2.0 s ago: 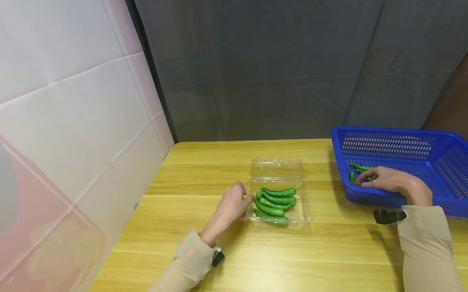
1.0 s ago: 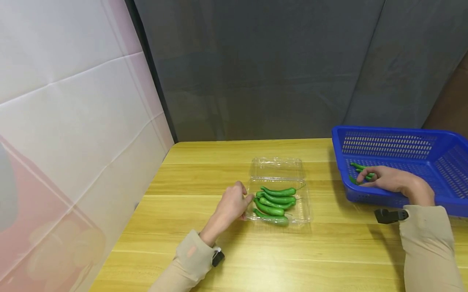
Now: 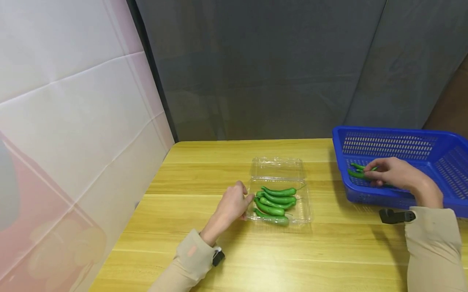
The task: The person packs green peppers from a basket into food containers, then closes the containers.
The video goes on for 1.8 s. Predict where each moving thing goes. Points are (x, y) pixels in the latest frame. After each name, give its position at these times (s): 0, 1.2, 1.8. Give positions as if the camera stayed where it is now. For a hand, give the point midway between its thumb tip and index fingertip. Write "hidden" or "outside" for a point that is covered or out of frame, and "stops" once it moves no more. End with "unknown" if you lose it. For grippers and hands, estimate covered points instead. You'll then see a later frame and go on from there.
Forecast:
green pepper: (362, 176) (363, 166) hidden
right hand: (352, 174) (359, 166) unknown

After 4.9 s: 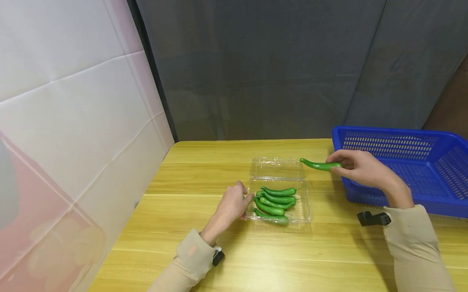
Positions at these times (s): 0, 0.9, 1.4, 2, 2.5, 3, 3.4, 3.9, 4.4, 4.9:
green pepper: (320, 166) (311, 173) (303, 178) (297, 183) (293, 186) (290, 189) (286, 193) (283, 195) (282, 195) (280, 193)
right hand: (317, 167) (307, 173) (300, 178) (293, 182) (289, 185) (286, 188) (284, 190) (280, 193) (278, 194) (275, 193)

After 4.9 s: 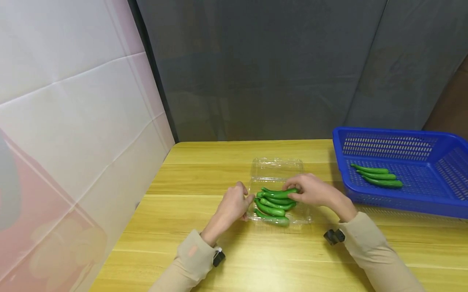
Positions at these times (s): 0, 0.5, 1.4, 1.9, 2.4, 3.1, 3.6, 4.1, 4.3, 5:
right hand: (275, 194) (276, 195) (276, 198) (271, 196) (271, 196) (276, 188) (282, 182) (289, 176) (291, 175) (301, 169)

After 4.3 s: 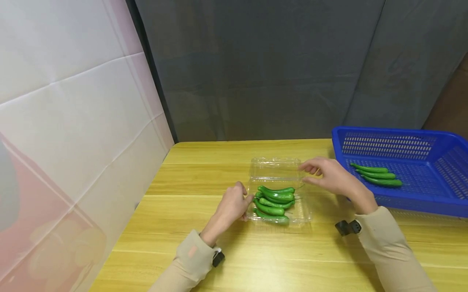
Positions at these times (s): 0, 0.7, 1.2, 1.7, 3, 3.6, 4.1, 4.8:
right hand: (290, 174) (300, 168) (305, 166) (311, 163) (325, 160) (329, 161) (331, 161) (335, 164)

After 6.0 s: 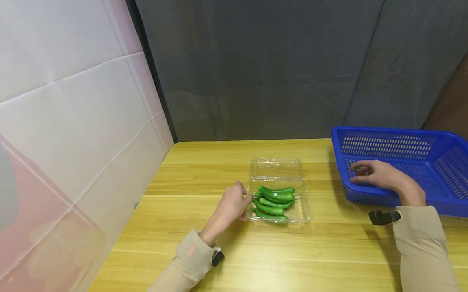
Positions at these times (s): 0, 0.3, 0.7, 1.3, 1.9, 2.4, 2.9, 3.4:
green pepper: hidden hidden hidden hidden (355, 184) (357, 180) (357, 171) hidden
right hand: (339, 175) (339, 177) (341, 179) (342, 185) (341, 183) (341, 175) (343, 170) unknown

